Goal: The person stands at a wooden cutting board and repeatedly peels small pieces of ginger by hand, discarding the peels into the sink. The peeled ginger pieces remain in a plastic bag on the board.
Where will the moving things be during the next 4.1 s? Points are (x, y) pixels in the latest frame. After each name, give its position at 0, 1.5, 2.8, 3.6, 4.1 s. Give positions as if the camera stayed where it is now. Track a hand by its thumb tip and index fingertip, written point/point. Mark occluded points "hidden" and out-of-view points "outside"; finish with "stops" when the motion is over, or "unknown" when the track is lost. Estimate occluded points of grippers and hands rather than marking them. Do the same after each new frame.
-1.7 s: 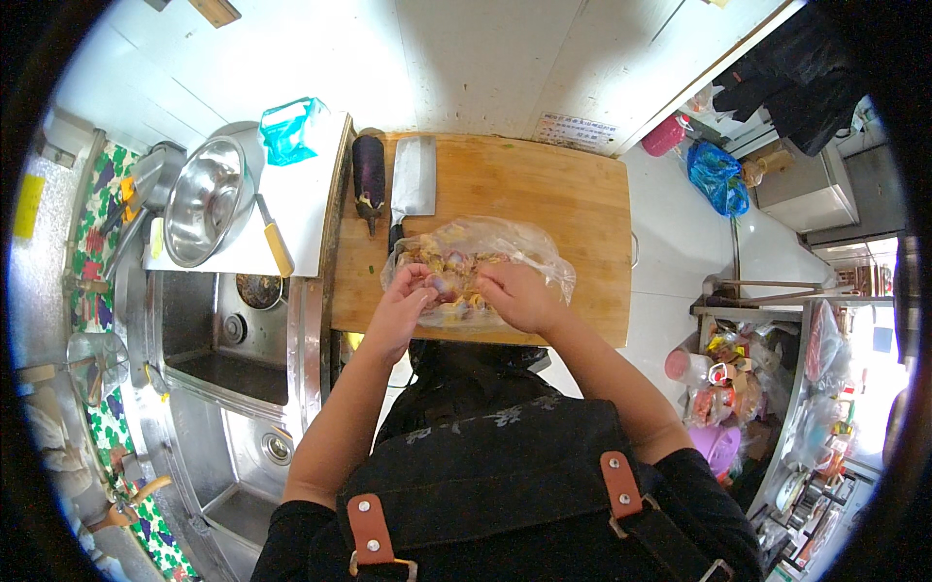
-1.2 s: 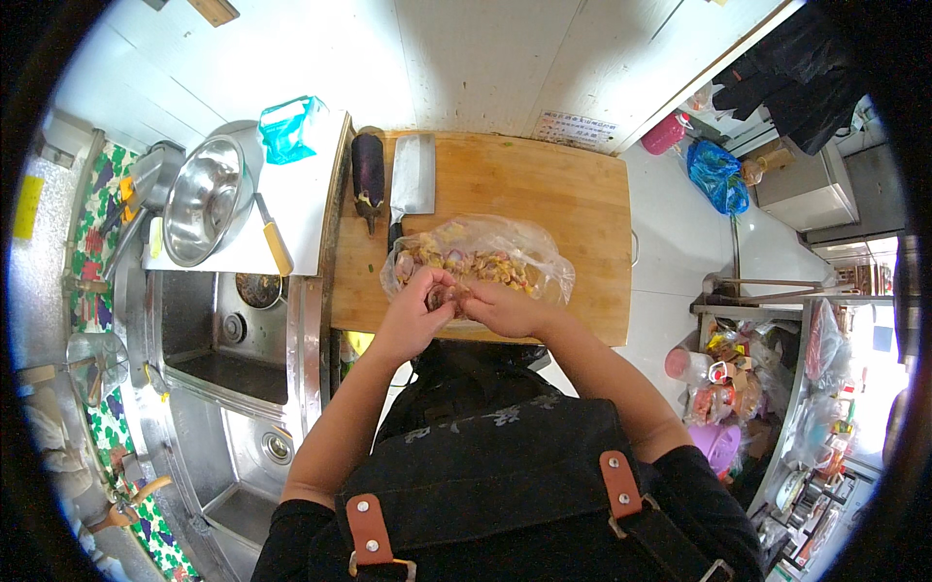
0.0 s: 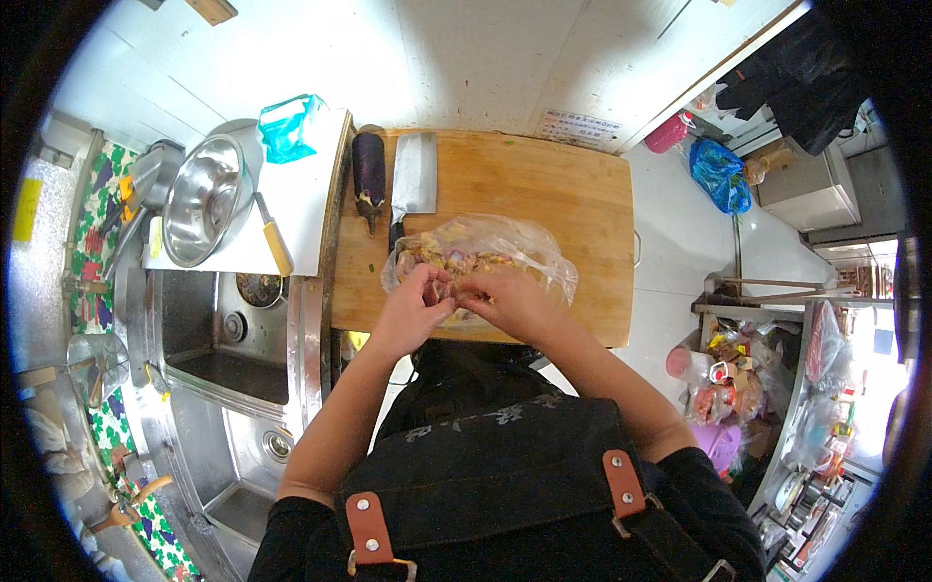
small pinkish piece with yellow bits: (440, 292) (445, 289) (256, 434) hidden hidden
left hand: (454, 301)/(445, 284) (457, 301)/(457, 278) (264, 431)/(260, 433) (447, 260)/(450, 241) (445, 280)/(434, 258)
right hand: (463, 302)/(465, 290) (459, 298)/(465, 296) (519, 269)/(491, 248) (503, 274)/(506, 268) (489, 283)/(497, 277)

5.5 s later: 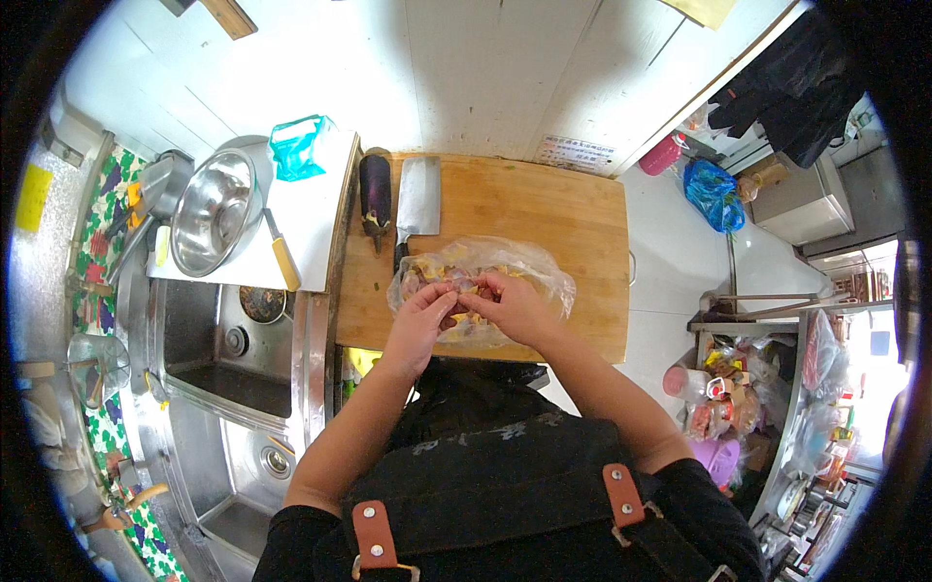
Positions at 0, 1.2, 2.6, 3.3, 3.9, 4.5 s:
left hand: (453, 294)/(458, 292) (447, 305)/(449, 290) (460, 309)/(462, 303) (448, 303)/(450, 297) (467, 306)/(468, 297) (453, 300)/(462, 296)
right hand: (466, 297)/(476, 293) (480, 285)/(476, 301) (473, 306)/(478, 299) (491, 296)/(494, 293) (477, 301)/(478, 304) (496, 288)/(496, 294)

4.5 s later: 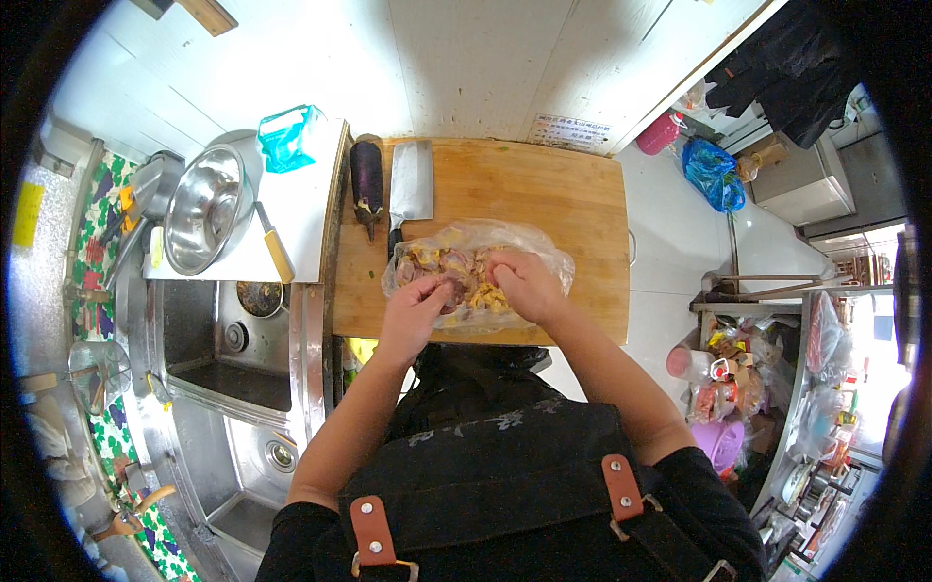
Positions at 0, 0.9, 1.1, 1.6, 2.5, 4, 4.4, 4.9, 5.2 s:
right hand: (492, 271)/(492, 278) (470, 276)/(471, 271) (474, 268)/(478, 264) (469, 276)/(472, 263) (481, 270)/(481, 268) (470, 283)/(470, 271) (482, 268)/(483, 263) (470, 290)/(467, 272) (464, 300)/(470, 287)

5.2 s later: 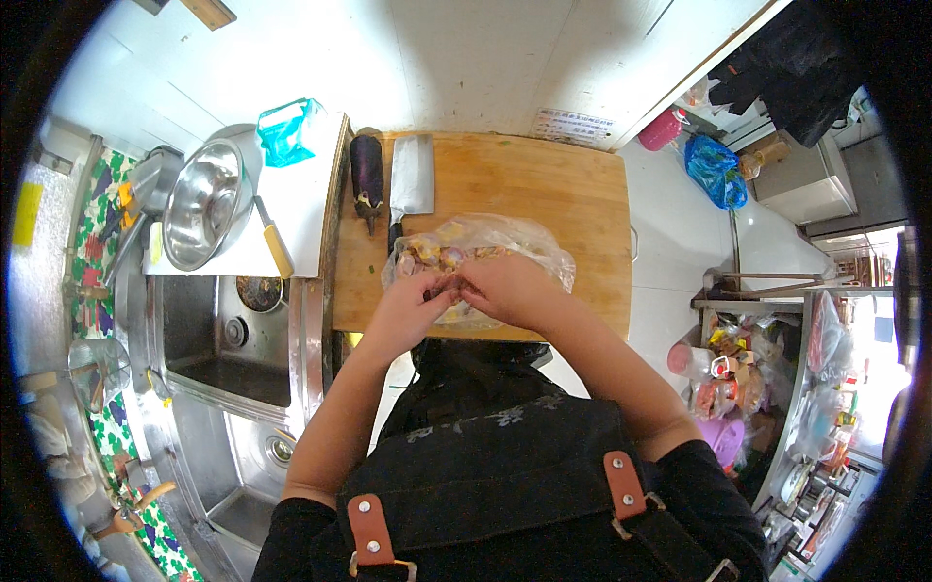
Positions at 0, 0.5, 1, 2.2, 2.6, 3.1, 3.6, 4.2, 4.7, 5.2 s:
small pinkish piece with yellow bits: (453, 287) (455, 283) (453, 280) (449, 283) (446, 290) (452, 292) (434, 281) (447, 280) (458, 283) (459, 270)
left hand: (455, 295)/(455, 290) (451, 285)/(458, 282) (445, 280)/(453, 274) (451, 286)/(448, 280) (456, 294)/(450, 284) (456, 297)/(450, 285) (444, 280)/(441, 281) (440, 270)/(439, 263) (459, 273)/(461, 264) (456, 259)/(455, 253)
right hand: (465, 295)/(471, 282) (471, 273)/(469, 261) (477, 273)/(478, 268) (465, 277)/(473, 276) (463, 291)/(469, 291) (463, 295)/(467, 294) (490, 277)/(496, 277) (466, 281)/(463, 289) (470, 280)/(457, 279) (464, 279)/(466, 278)

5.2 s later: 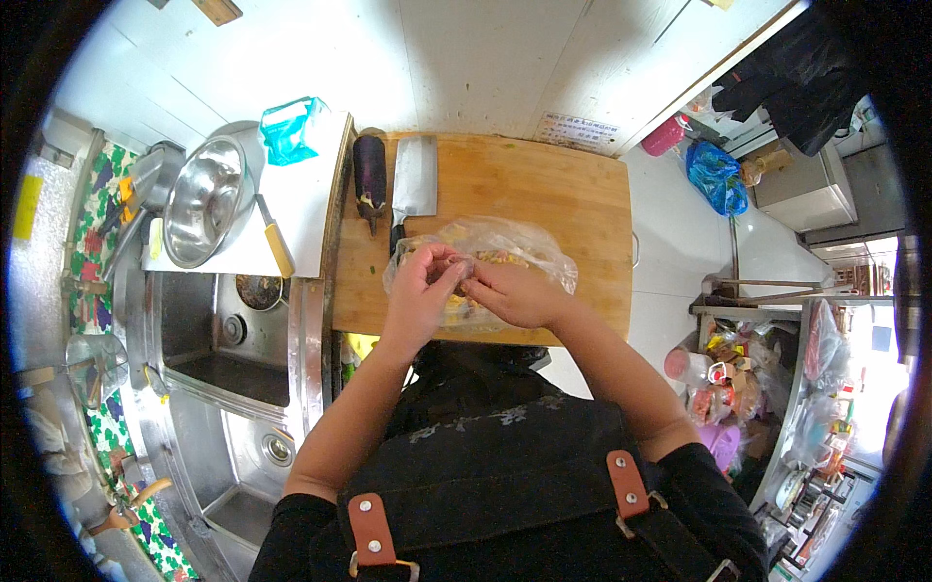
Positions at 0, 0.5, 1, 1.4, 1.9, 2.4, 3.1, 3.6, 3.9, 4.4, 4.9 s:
small pinkish piece with yellow bits: (462, 274) (453, 288) (258, 384) (245, 430) hidden hidden hidden hidden hidden hidden hidden
left hand: (459, 263)/(458, 256) (437, 257)/(447, 254) (252, 377)/(250, 371) (245, 425)/(240, 421) (466, 339)/(467, 337) (455, 278)/(457, 258) (457, 275)/(467, 281) (450, 277)/(462, 279) (462, 296)/(466, 294) (462, 303)/(451, 302) (464, 305)/(451, 307)
right hand: (467, 283)/(468, 282) (468, 279)/(471, 273) (512, 269)/(510, 264) (512, 264)/(514, 266) (510, 294)/(506, 291) (511, 268)/(506, 260) (466, 300)/(464, 276) (481, 286)/(480, 261) (473, 297)/(464, 275) (475, 295)/(473, 289) (479, 285)/(483, 276)

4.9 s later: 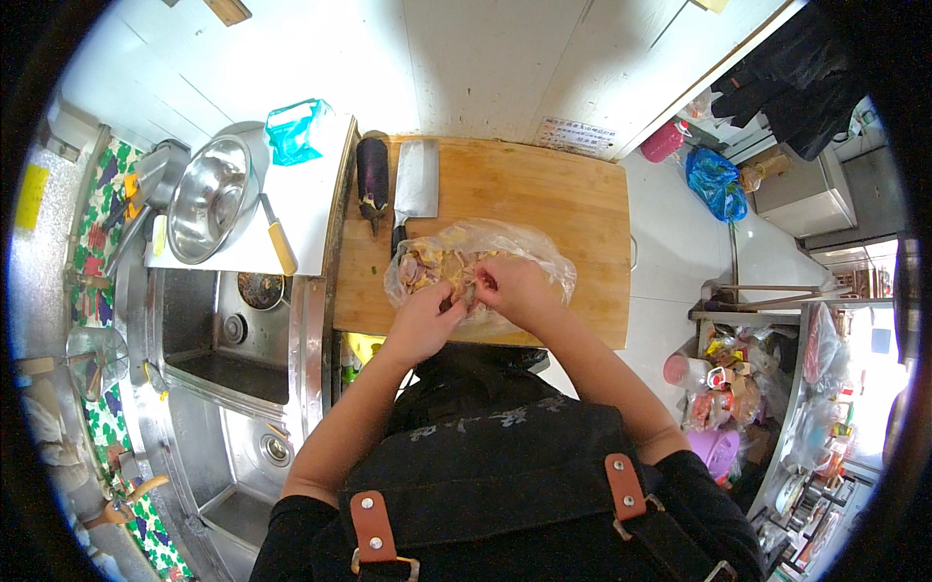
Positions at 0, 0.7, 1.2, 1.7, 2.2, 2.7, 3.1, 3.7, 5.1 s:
small pinkish piece with yellow bits: (465, 295) (455, 284) (461, 285) (456, 299) (454, 289) (447, 297) (459, 307) (449, 299) (442, 310)
left hand: (463, 305)/(450, 306) (451, 287)/(448, 288) (459, 294)/(446, 294) (452, 304)/(443, 310) (453, 286)/(451, 289) (445, 293)/(451, 294) (452, 304)/(458, 305) (437, 288)/(449, 292) (444, 304)/(445, 297)
right hand: (478, 286)/(483, 277) (474, 276)/(472, 266) (474, 287)/(480, 286) (487, 280)/(484, 282) (467, 296)/(476, 299) (494, 275)/(498, 275) (475, 288)/(481, 288) (480, 282)/(480, 273) (496, 288)/(497, 292)

